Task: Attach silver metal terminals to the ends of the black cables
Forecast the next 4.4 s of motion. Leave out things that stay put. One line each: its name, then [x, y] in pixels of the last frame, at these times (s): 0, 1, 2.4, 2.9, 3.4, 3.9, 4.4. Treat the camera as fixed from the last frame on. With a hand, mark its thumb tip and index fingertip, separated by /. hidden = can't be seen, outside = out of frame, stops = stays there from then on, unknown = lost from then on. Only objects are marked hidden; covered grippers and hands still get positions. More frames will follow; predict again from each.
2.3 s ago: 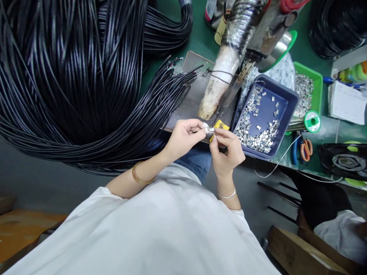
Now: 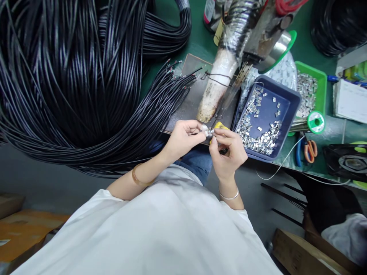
black cable: [195, 132] [195, 134] [194, 139] [195, 136] [195, 140] [192, 145] [192, 141]
silver metal terminal: [211, 133] [212, 133] [211, 136] [211, 132] [212, 135] [213, 143] [209, 141]
thin silver solder wire: [272, 176] [270, 176] [266, 176] [268, 173] [269, 175] [265, 179] [273, 164]
left hand: [209, 135]/[207, 135] [214, 135]/[208, 136] [205, 138]/[207, 141] [206, 134]/[209, 136] [208, 139]/[208, 141] [207, 146]/[207, 151] [205, 143]/[209, 143]
right hand: [213, 139]/[213, 140] [214, 140]/[215, 142] [213, 140]/[214, 140] [211, 137]/[212, 137] [213, 140]/[213, 140] [220, 145]/[220, 142] [238, 148]/[245, 141]

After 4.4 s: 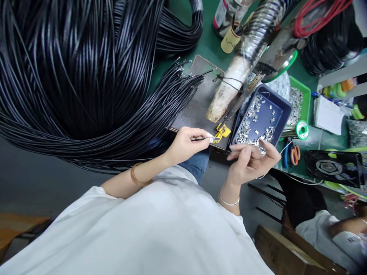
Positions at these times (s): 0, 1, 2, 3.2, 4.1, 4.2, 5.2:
black cable: [198, 139] [201, 133] [173, 129] hidden hidden hidden hidden
black cable: hidden hidden hidden [202, 143] [204, 147] [204, 144] [201, 134]
silver metal terminal: hidden hidden hidden [248, 144] [220, 145] [219, 144] [216, 134]
thin silver solder wire: [275, 163] [270, 173] [287, 152] [290, 155] [272, 182] [271, 182] [270, 178]
left hand: [212, 141]/[214, 142] [216, 135]/[216, 137] [179, 128]/[184, 120] [219, 146]/[215, 143] [217, 146]/[215, 150] [223, 147]/[214, 150] [217, 137]/[215, 138]
right hand: [244, 147]/[251, 141] [216, 142]/[218, 142] [267, 146]/[272, 138] [252, 145]/[255, 150] [221, 145]/[220, 147] [221, 144]/[220, 146] [218, 144]/[218, 144]

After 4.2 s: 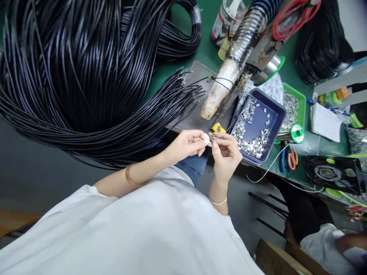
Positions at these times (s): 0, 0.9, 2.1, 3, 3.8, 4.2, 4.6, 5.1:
black cable: [197, 140] [195, 130] [196, 130] [196, 129] [195, 133] [196, 130] [196, 129] [196, 133]
silver metal terminal: [212, 141] [209, 132] [210, 131] [212, 130] [212, 133] [212, 130] [212, 130] [210, 136]
thin silver solder wire: [261, 178] [260, 174] [259, 172] stops
left hand: [214, 143]/[207, 147] [210, 134]/[209, 135] [211, 132]/[209, 132] [211, 131]/[211, 131] [210, 137]/[208, 137] [209, 133]/[210, 133] [209, 132]/[211, 133] [209, 137]/[206, 137]
right hand: [214, 141]/[213, 143] [211, 141]/[211, 141] [210, 139]/[211, 140] [212, 139]/[212, 139] [213, 140]/[213, 138] [211, 136]/[211, 135] [211, 137]/[212, 137] [213, 139]/[214, 139]

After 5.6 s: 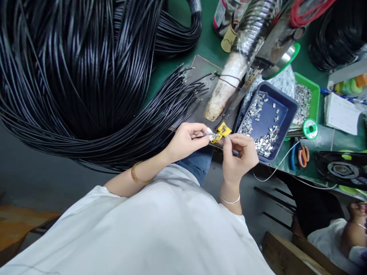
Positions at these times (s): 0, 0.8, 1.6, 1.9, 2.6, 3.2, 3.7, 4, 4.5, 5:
black cable: [198, 135] [201, 131] [198, 149] [195, 142] [199, 133] [199, 135] [199, 136] [199, 140] hidden hidden
silver metal terminal: [214, 135] [217, 131] [214, 150] [209, 142] [218, 131] [217, 132] [217, 132] [218, 137] hidden hidden
thin silver solder wire: [270, 176] [270, 174] [277, 163] [277, 164] [268, 173] [269, 175] [269, 174] [270, 174] [296, 143] [281, 162]
left hand: [213, 141]/[212, 141] [214, 135]/[217, 134] [209, 155]/[213, 156] [208, 147]/[207, 146] [211, 134]/[216, 133] [210, 135]/[211, 136] [212, 135]/[216, 134] [212, 140]/[214, 140] [194, 133]/[194, 126] [198, 132]/[197, 126]
right hand: [224, 140]/[225, 141] [216, 137]/[217, 135] [239, 146]/[242, 143] [239, 145]/[241, 144] [217, 138]/[219, 139] [218, 139]/[219, 140] [219, 141]/[221, 142] [224, 142]/[226, 143] [260, 128]/[261, 131] [258, 124]/[258, 126]

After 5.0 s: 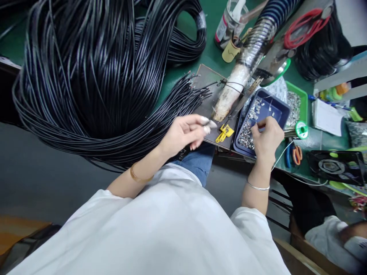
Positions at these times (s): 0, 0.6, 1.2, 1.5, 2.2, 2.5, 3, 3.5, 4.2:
black cable: [196, 128] [205, 137] [208, 143] [209, 139] [208, 134] [209, 131] [210, 128] [208, 134] [206, 135]
thin silver solder wire: [279, 159] [271, 171] [273, 170] [272, 170] [272, 168] [273, 168] [272, 166] [271, 167] [269, 167]
left hand: [211, 129]/[207, 125] [223, 140]/[216, 143] [220, 141]/[218, 145] [227, 143]/[218, 146] [223, 137]/[220, 139] [223, 134]/[222, 133] [223, 130]/[223, 131] [221, 140]/[217, 141] [218, 138]/[219, 139]
right hand: [257, 126]/[257, 127] [228, 139]/[228, 141] [224, 142]/[223, 141] [224, 141]/[224, 141] [223, 141]/[225, 142] [223, 139]/[224, 139] [222, 137]/[224, 136] [225, 138]/[226, 138] [225, 141]/[226, 140]

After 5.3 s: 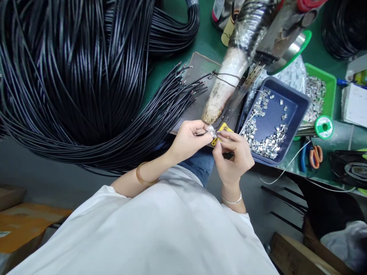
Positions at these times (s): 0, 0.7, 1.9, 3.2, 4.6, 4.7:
black cable: [200, 133] [200, 135] [198, 145] [200, 134] hidden hidden
silver metal terminal: [217, 134] [216, 135] [212, 143] [218, 133] hidden hidden
thin silver solder wire: [275, 180] [275, 180] [272, 184] [275, 179] [293, 160] [294, 158]
left hand: [214, 136]/[210, 138] [213, 138]/[210, 141] [210, 146]/[211, 149] [214, 134]/[214, 137] [169, 123]/[171, 116] [165, 118]/[164, 110]
right hand: [217, 142]/[218, 144] [217, 144]/[219, 145] [216, 147]/[214, 145] [218, 140]/[220, 141] [257, 134]/[257, 136] [257, 135]/[256, 138]

